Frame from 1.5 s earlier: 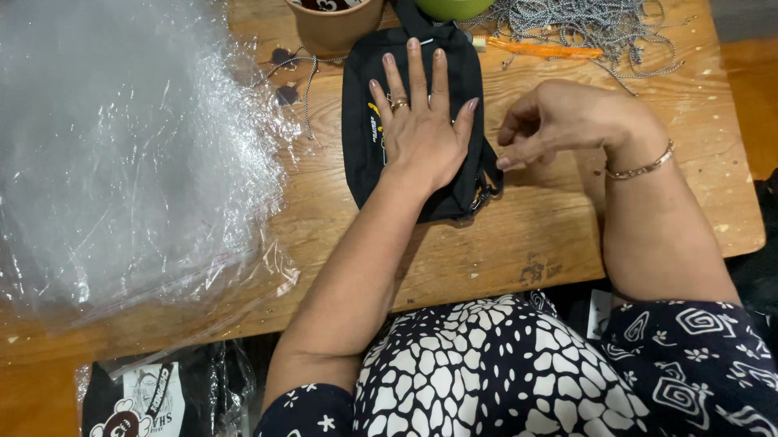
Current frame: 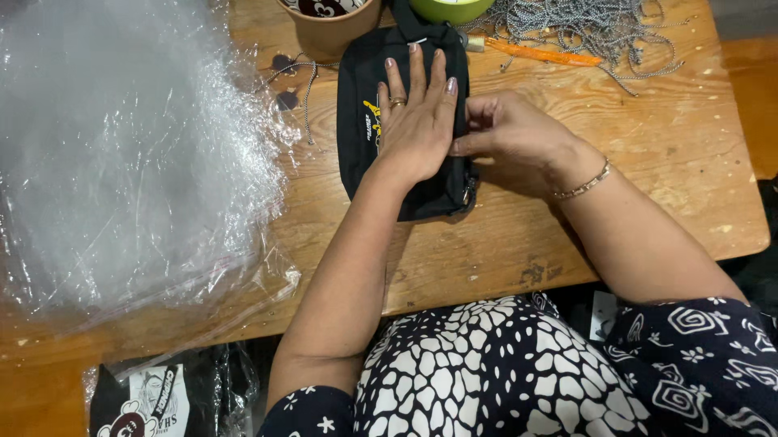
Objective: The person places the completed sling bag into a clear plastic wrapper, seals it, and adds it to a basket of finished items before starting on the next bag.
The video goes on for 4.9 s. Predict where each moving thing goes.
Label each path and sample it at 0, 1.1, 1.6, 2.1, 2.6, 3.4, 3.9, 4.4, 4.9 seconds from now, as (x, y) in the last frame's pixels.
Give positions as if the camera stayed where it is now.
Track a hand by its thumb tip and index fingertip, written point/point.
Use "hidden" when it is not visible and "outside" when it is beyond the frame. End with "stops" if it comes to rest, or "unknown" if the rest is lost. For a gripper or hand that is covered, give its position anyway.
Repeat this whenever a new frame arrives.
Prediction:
black sling bag with printed graphic: (405, 124) (427, 132) (435, 134) (432, 135) (433, 135) (433, 133) (472, 180) (459, 165) (458, 156)
left hand: (450, 86)/(437, 52) (466, 106)/(442, 58) (470, 118)/(447, 66) (466, 120)/(447, 65) (459, 120)/(441, 67) (453, 98)/(436, 73) (475, 102)/(464, 75) (436, 98)/(417, 93) (421, 91)/(392, 102)
right hand: (450, 150)/(446, 137) (473, 133)/(463, 109) (477, 111)/(498, 69) (439, 116)/(448, 63) (452, 107)/(453, 61) (472, 111)/(481, 102) (473, 124)/(469, 118) (498, 123)/(503, 106) (494, 103)/(504, 97)

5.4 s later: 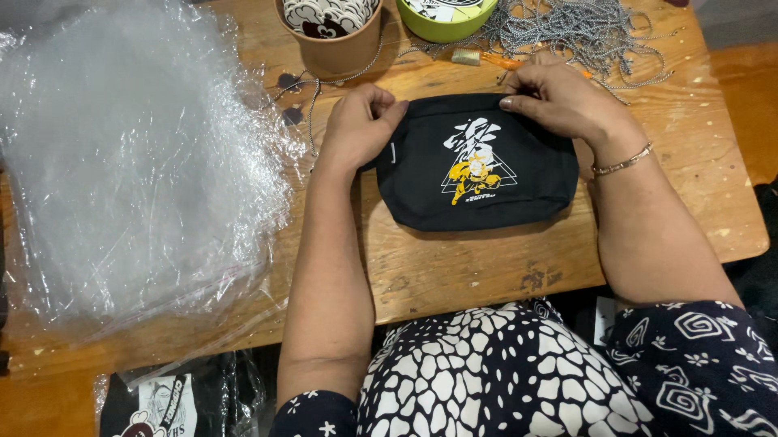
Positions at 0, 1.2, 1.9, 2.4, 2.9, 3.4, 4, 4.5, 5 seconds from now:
black sling bag with printed graphic: (474, 161) (470, 164) (461, 156) (446, 153) (444, 154) (444, 154) (439, 157) (429, 161) (418, 157)
left hand: (404, 103)/(395, 108) (413, 106)/(403, 125) (457, 128)/(441, 84) (439, 147)/(426, 97) (451, 159)/(427, 105) (445, 168)/(428, 105) (467, 181)/(442, 102) (488, 190)/(483, 124) (466, 167)/(459, 118)
right hand: (505, 105)/(506, 101) (460, 96)/(482, 101) (464, 145)/(486, 80) (419, 203)/(439, 126) (410, 208)/(429, 137) (410, 210)/(416, 138) (500, 96)/(495, 77) (489, 95)/(485, 87) (487, 116)/(487, 66)

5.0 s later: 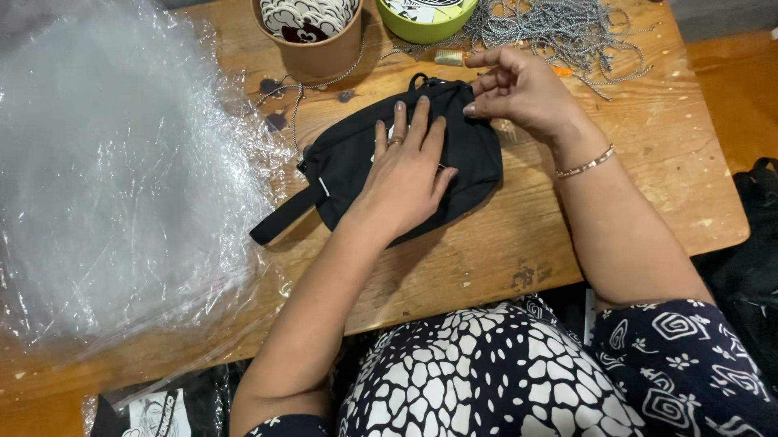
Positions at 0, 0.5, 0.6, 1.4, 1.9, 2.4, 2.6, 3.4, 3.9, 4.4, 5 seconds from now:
black sling bag with printed graphic: (404, 161) (403, 171) (402, 172) (403, 174) (410, 174) (410, 168) (405, 163) (413, 157) stops
left hand: (451, 170)/(442, 121) (458, 96)/(449, 78) (444, 92)/(436, 83) (454, 68)/(433, 84) (460, 68)/(430, 82) (437, 84)/(421, 71) (442, 77)/(420, 59) (424, 134)/(406, 85) (421, 148)/(396, 100) (411, 134)/(398, 96) (447, 151)/(419, 102)
right hand: (470, 117)/(468, 67) (461, 112)/(468, 77) (458, 116)/(468, 82) (451, 124)/(468, 112) (461, 121)/(463, 112) (449, 101)/(453, 109) (450, 87)/(477, 114) (409, 156)/(426, 96) (418, 150)/(421, 96) (417, 162)/(413, 106) (437, 123)/(447, 114)

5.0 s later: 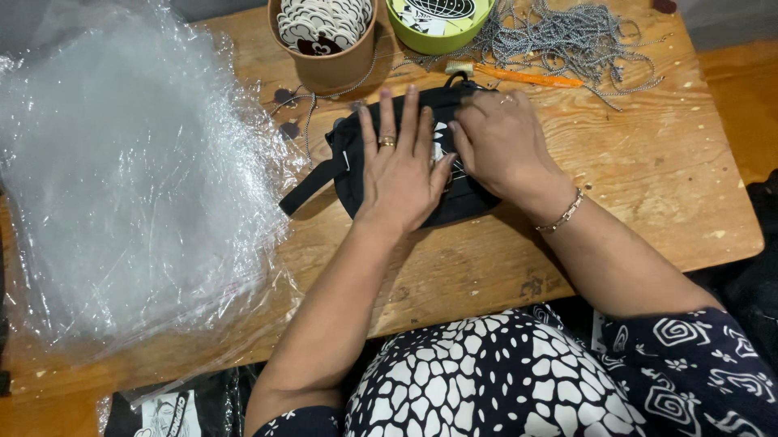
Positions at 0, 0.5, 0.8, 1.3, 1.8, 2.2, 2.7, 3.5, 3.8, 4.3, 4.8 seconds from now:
black sling bag with printed graphic: (422, 157) (417, 174) (418, 177) (418, 179) (417, 181) (411, 171) stops
left hand: (457, 156)/(429, 108) (454, 157)/(440, 127) (470, 163)/(445, 110) (471, 162)/(443, 110) (461, 168)/(432, 117) (454, 152)/(419, 105) (444, 154)/(416, 105) (414, 146)/(396, 105) (415, 144)/(398, 104) (431, 140)/(416, 98) (445, 160)/(411, 114)
right hand: (447, 128)/(457, 120) (450, 125)/(457, 104) (457, 123)/(452, 99) (450, 122)/(440, 101) (441, 122)/(431, 98) (410, 167)/(427, 106) (411, 177)/(422, 114) (409, 190)/(422, 118) (414, 177)/(428, 112) (434, 165)/(431, 106) (427, 177)/(439, 109)

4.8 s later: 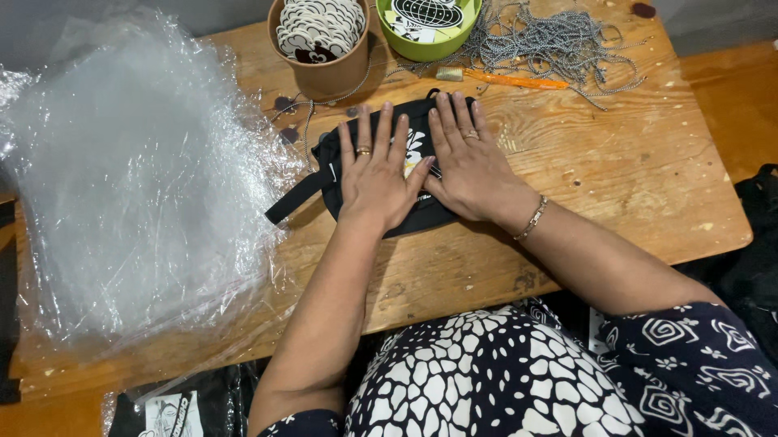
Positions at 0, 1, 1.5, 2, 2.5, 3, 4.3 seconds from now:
left hand: (436, 160)/(404, 119) (458, 162)/(424, 117) (444, 154)/(400, 114) (458, 161)/(413, 121) (456, 153)/(419, 120) (419, 108)/(410, 106) (325, 67)/(336, 61)
right hand: (420, 178)/(430, 114) (426, 177)/(429, 115) (433, 167)/(429, 110) (448, 160)/(440, 111) (431, 145)/(427, 105) (427, 117)/(422, 104) (333, 37)/(350, 35)

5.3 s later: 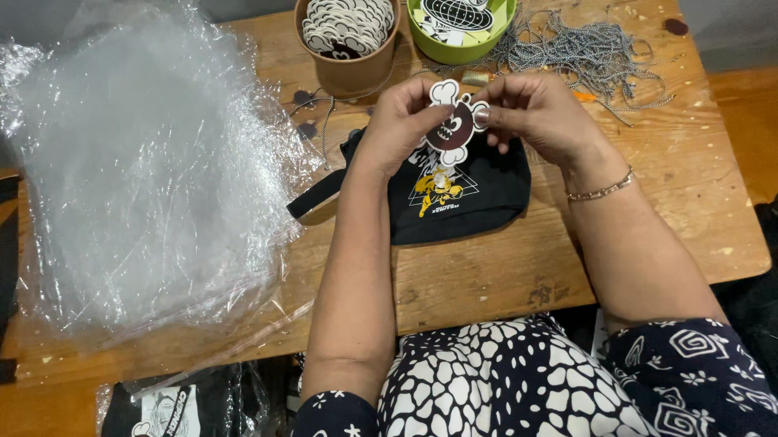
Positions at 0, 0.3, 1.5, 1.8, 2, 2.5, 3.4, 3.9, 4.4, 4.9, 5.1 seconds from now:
skull-and-crossbones tag: (451, 125) (454, 162) (434, 177) (433, 171) (434, 169) (440, 140) (456, 135) (458, 133) (462, 133) stops
short grey braided string: hidden hidden (439, 91) (451, 85) (459, 77) (493, 97) (469, 104) (470, 105) (473, 104) stops
left hand: (451, 109)/(450, 100) (457, 135)/(452, 135) (435, 153)/(435, 158) (436, 147)/(432, 150) (438, 143)/(435, 148) (443, 109)/(442, 111) (456, 120)/(462, 107) (461, 119)/(465, 103) (466, 119)/(468, 104) (473, 108)/(478, 105) (473, 112)/(475, 94)
right hand: (476, 118)/(471, 107) (471, 123)/(464, 115) (451, 84)/(461, 87) (459, 82)/(462, 86) (476, 85)/(483, 85) (508, 108)/(497, 96) (469, 105)/(480, 119) (472, 105)/(481, 115) (478, 105)/(482, 113) (470, 99)/(489, 98) (468, 101)/(475, 91)

